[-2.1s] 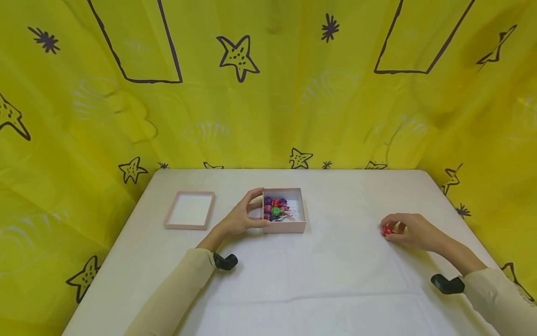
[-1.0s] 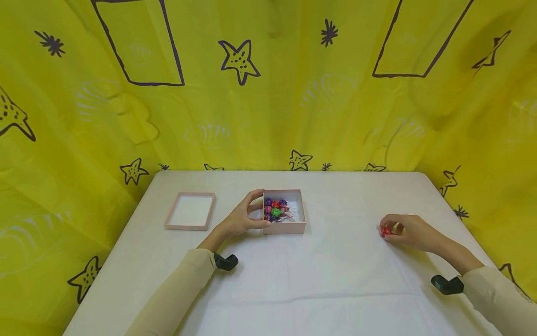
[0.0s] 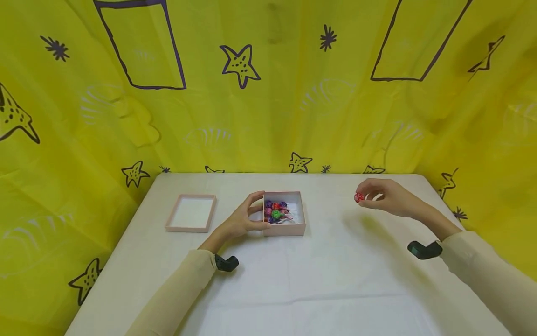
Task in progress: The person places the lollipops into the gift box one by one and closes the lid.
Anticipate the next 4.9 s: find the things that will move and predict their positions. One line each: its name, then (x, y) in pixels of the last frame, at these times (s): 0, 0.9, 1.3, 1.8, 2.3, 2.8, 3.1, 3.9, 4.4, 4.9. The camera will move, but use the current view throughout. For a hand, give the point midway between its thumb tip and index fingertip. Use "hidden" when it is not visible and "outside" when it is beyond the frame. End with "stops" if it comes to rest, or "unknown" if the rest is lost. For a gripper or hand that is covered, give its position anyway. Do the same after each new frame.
red lollipop: (359, 197) (325, 179) (306, 179) (286, 186) (274, 206) (275, 218) stops
right hand: (362, 202) (328, 183) (309, 182) (290, 189) (278, 209) (277, 222) (277, 224) (276, 223) (279, 218) (280, 199)

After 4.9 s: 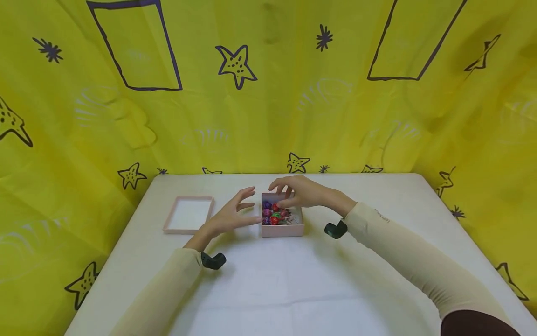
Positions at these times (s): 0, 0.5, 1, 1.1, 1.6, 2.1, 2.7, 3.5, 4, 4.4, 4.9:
pink gift box lid: (189, 215) (189, 215) (189, 215) (189, 215) (189, 215) (188, 215) (188, 215) (197, 196) (217, 169) (230, 160) (237, 163)
left hand: (261, 203) (240, 199) (205, 197) (196, 197) (176, 204) (174, 212) (175, 212) (182, 192) (200, 163) (211, 159) (217, 166)
right hand: (278, 200) (268, 191) (232, 199) (226, 201) (210, 205) (210, 209) (211, 212) (221, 192) (237, 159) (253, 149) (261, 156)

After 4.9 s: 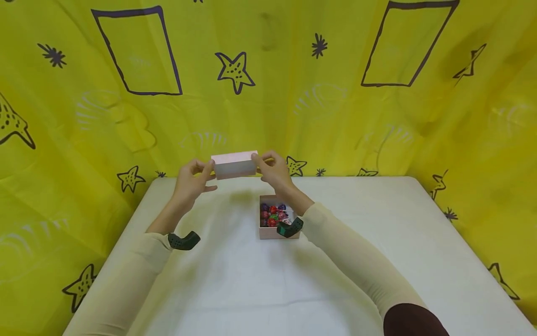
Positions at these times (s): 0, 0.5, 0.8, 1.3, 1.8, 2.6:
pink gift box lid: (235, 165) (244, 172) (252, 175) (269, 191) (276, 203) (280, 209)
left hand: (216, 168) (226, 172) (234, 181) (251, 199) (260, 212) (265, 218)
right hand: (259, 159) (267, 165) (277, 175) (294, 198) (300, 211) (302, 217)

